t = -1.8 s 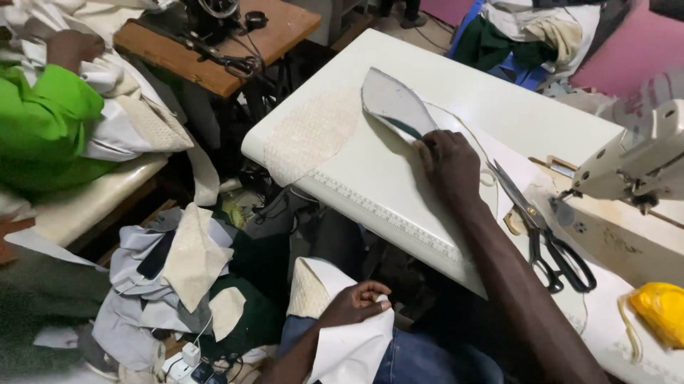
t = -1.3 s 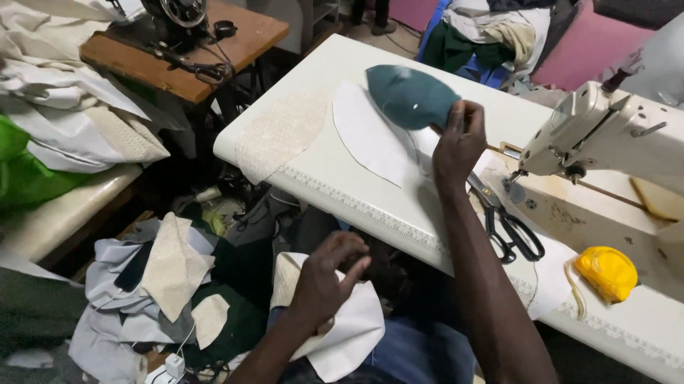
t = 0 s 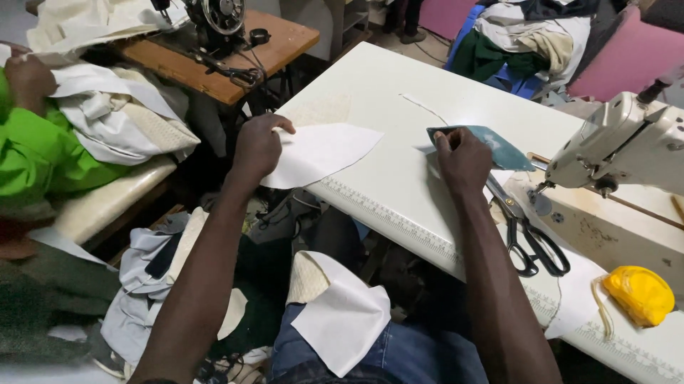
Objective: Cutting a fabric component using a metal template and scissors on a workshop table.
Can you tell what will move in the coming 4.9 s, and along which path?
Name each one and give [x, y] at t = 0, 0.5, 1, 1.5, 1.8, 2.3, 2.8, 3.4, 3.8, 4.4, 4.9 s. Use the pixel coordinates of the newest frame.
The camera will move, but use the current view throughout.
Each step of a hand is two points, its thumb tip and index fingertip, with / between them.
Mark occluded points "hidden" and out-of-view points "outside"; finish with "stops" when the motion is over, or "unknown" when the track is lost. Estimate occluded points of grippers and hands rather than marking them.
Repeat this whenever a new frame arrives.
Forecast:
grey and teal leaf-shaped template: [486, 147] [483, 148] [482, 149] [481, 149] [477, 145] [477, 139] [371, 184] [357, 215] [363, 35] [350, 94] [350, 94]
large white fabric with cream textured backing: [338, 309] [338, 309] [338, 309] [338, 309] [338, 309] [338, 309] [338, 309] [338, 309] [338, 309] [338, 309] [321, 310]
white leaf-shaped fabric piece: [318, 153] [331, 149] [321, 135] [333, 140] [348, 128] [352, 113] stops
cream textured fabric piece: [317, 111] [341, 111] [321, 100] [338, 107] [352, 94] [343, 77] stops
left hand: [273, 131]/[294, 129] [329, 120]/[329, 115] [318, 108]/[309, 97] [323, 118]/[317, 114] [337, 104]/[334, 103] [336, 48]/[334, 40] [320, 198]/[343, 194] [372, 197]/[370, 198] [374, 77]/[350, 35] [324, 231]/[329, 233] [336, 256]/[347, 254]
right hand: [436, 133]/[446, 143] [437, 136]/[445, 145] [436, 137]/[444, 147] [433, 140]/[443, 148] [420, 149]/[433, 150] [432, 137]/[438, 143] [374, 233]/[376, 231] [402, 308]/[393, 321] [397, 309]/[389, 322] [400, 303]/[394, 313] [353, 311]/[372, 279]

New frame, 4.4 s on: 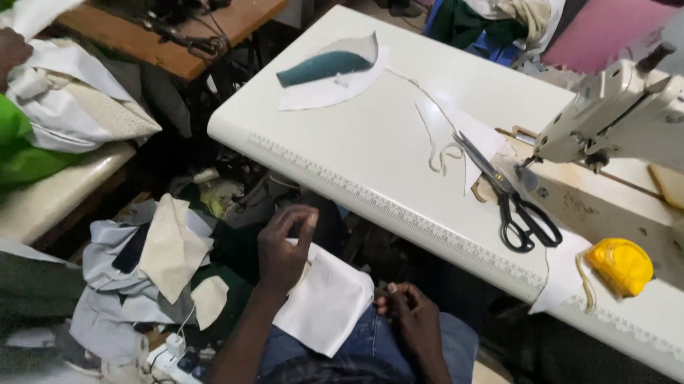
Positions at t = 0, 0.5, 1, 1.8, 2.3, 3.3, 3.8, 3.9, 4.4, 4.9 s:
black-handled scissors: [502, 188] [502, 188] [502, 188] [515, 209] [523, 217] [371, 120] stops
large white fabric with cream textured backing: [324, 299] [319, 302] [372, 329] [363, 300] [368, 297] [358, 293] [364, 297] [364, 294] [365, 298] [371, 296]
long white fabric offcut: [478, 144] [478, 144] [478, 144] [478, 144] [478, 144] [478, 144] [471, 163] [479, 158] [493, 293] hidden
left hand: [310, 217]/[315, 219] [324, 242]/[335, 239] [350, 317]/[384, 285] [386, 299]/[368, 303] [387, 296]/[363, 301] [380, 289]/[359, 297] [386, 294]/[370, 300] [386, 294]/[366, 300] [387, 296]/[370, 302] [390, 295]/[387, 297]
right hand: [391, 285]/[385, 295] [345, 298]/[362, 263] [421, 289]/[402, 281] [465, 155]/[477, 146] [467, 148]/[479, 147] [403, 115]/[432, 100] [476, 163]/[478, 155] [480, 164]/[480, 155] [512, 311]/[508, 299] [519, 354]/[528, 358]

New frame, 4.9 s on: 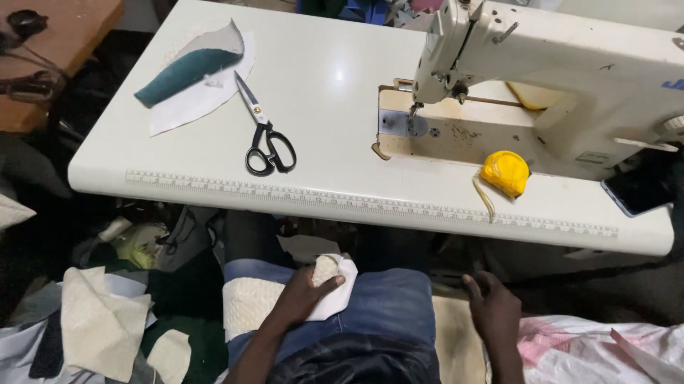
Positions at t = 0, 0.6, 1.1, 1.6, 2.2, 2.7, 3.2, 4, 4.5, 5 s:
black-handled scissors: [261, 119] [261, 119] [261, 119] [261, 119] [261, 119] [261, 119] [261, 119] [261, 119] [261, 119] [260, 151]
large white fabric with cream textured backing: [329, 284] [334, 295] [320, 269] [334, 315] [347, 236] [283, 202] [276, 115] [278, 119] [268, 118] [272, 107]
left hand: [342, 278]/[341, 279] [335, 295]/[329, 307] [363, 285]/[352, 292] [333, 344]/[337, 324] [192, 228]/[188, 217] [26, 173]/[39, 212] [143, 52]/[114, 40] [253, 176]/[241, 133] [229, 114]/[225, 114] [235, 109]/[229, 118]
right hand: [466, 277]/[475, 276] [369, 270]/[368, 266] [360, 322]/[370, 243] [353, 345]/[341, 280] [442, 199]/[428, 192] [483, 122]/[477, 111] outside [313, 185]/[312, 154] [292, 209]/[278, 192] [255, 164]/[256, 161]

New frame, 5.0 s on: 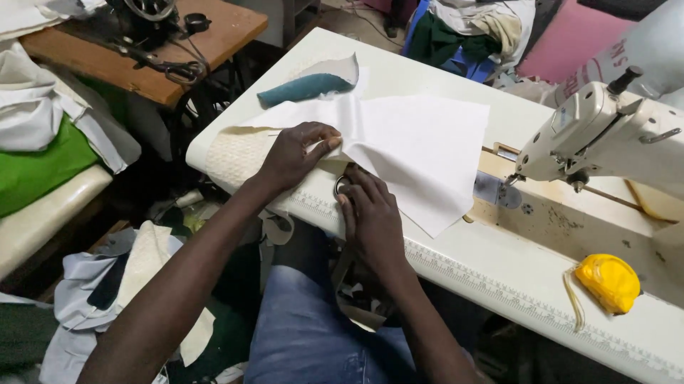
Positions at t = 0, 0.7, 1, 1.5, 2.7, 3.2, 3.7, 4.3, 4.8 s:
black-handled scissors: [344, 181] [375, 221] [391, 249] [362, 308] [461, 265] [445, 176] [459, 176] [487, 179] [480, 179]
grey and teal leaf-shaped template: [310, 84] [310, 84] [310, 84] [310, 84] [310, 84] [310, 84] [335, 77] [375, 171] [364, 174]
large white fabric with cream textured backing: [372, 147] [366, 160] [362, 161] [360, 174] [325, 188] [346, 170] [383, 187] stops
left hand: [339, 140]/[330, 146] [338, 135]/[334, 142] [340, 144]/[338, 142] [342, 163]/[339, 151] [263, 186]/[286, 182] [278, 140]/[287, 136] [327, 65]/[328, 72] [373, 203]/[378, 188] [337, 181]/[335, 180]
right hand: [340, 195]/[341, 192] [376, 234]/[391, 222] [405, 284]/[395, 273] [377, 335]/[349, 359] [425, 329]/[443, 306] [425, 221]/[464, 208] [438, 215]/[470, 204] [455, 210]/[485, 212] [451, 211]/[484, 212]

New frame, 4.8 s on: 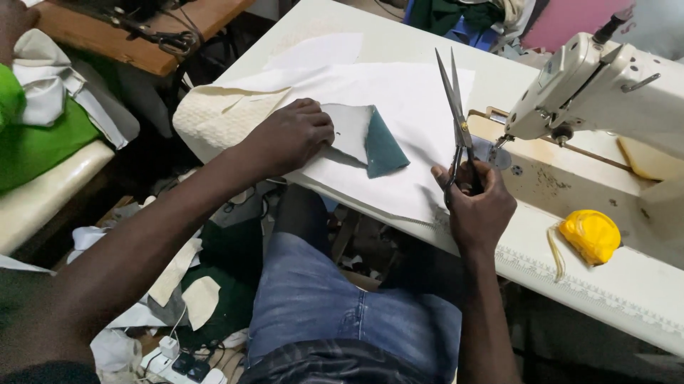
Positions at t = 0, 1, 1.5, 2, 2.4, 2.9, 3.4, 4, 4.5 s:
black-handled scissors: [464, 132] [463, 130] [465, 131] [466, 130] [463, 131] [470, 131] [486, 129] [482, 128] [469, 128]
grey and teal leaf-shaped template: [353, 134] [347, 137] [356, 139] [363, 150] [362, 156] [368, 143] [362, 141] [367, 148] [361, 146]
large white fabric with cream textured backing: [342, 139] [342, 139] [342, 139] [342, 139] [342, 139] [342, 139] [342, 139] [342, 139] [328, 109]
left hand: [327, 142]/[325, 141] [390, 177]/[393, 160] [392, 175]/[399, 171] [388, 194]/[392, 178] [380, 169]/[374, 138] [380, 158]/[376, 123] [430, 180]/[440, 154] [390, 135]/[387, 108] [257, 115]/[256, 113]
right hand: [436, 166]/[469, 168] [435, 164]/[469, 168] [436, 163]/[468, 166] [437, 164]/[470, 168] [437, 166]/[468, 169] [443, 166]/[474, 169] [453, 160]/[478, 167] [452, 162]/[478, 162] [444, 162]/[472, 163]

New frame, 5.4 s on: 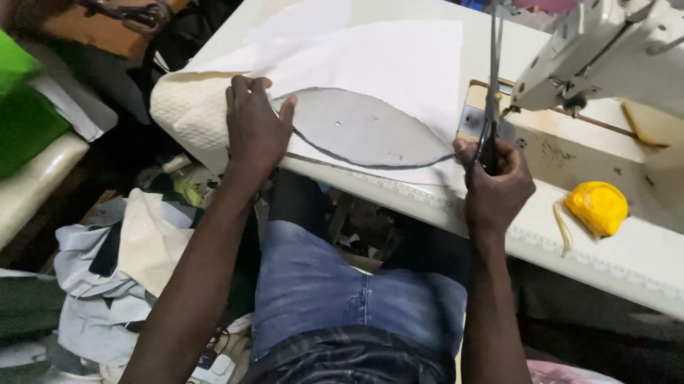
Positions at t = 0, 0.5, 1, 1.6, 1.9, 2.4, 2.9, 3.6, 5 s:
black-handled scissors: [493, 103] [494, 103] [496, 102] [499, 103] [501, 100] [492, 102] [504, 100] [454, 295] [442, 258]
grey and teal leaf-shaped template: [363, 128] [362, 125] [359, 126] [358, 126] [357, 126] [361, 127] [362, 126] [350, 123] [350, 123]
left hand: [292, 102]/[269, 87] [284, 94]/[277, 98] [283, 96]/[270, 87] [438, 184]/[444, 151] [437, 184]/[447, 150] [351, 155]/[358, 126] [364, 147]/[365, 131] [438, 164]/[443, 142] [436, 168]/[446, 145]
right hand: [457, 138]/[487, 144] [458, 138]/[487, 144] [459, 137]/[488, 142] [463, 138]/[490, 144] [462, 137]/[491, 142] [453, 140]/[483, 143] [459, 139]/[483, 143] [501, 352]/[457, 364] [431, 293]/[429, 320]

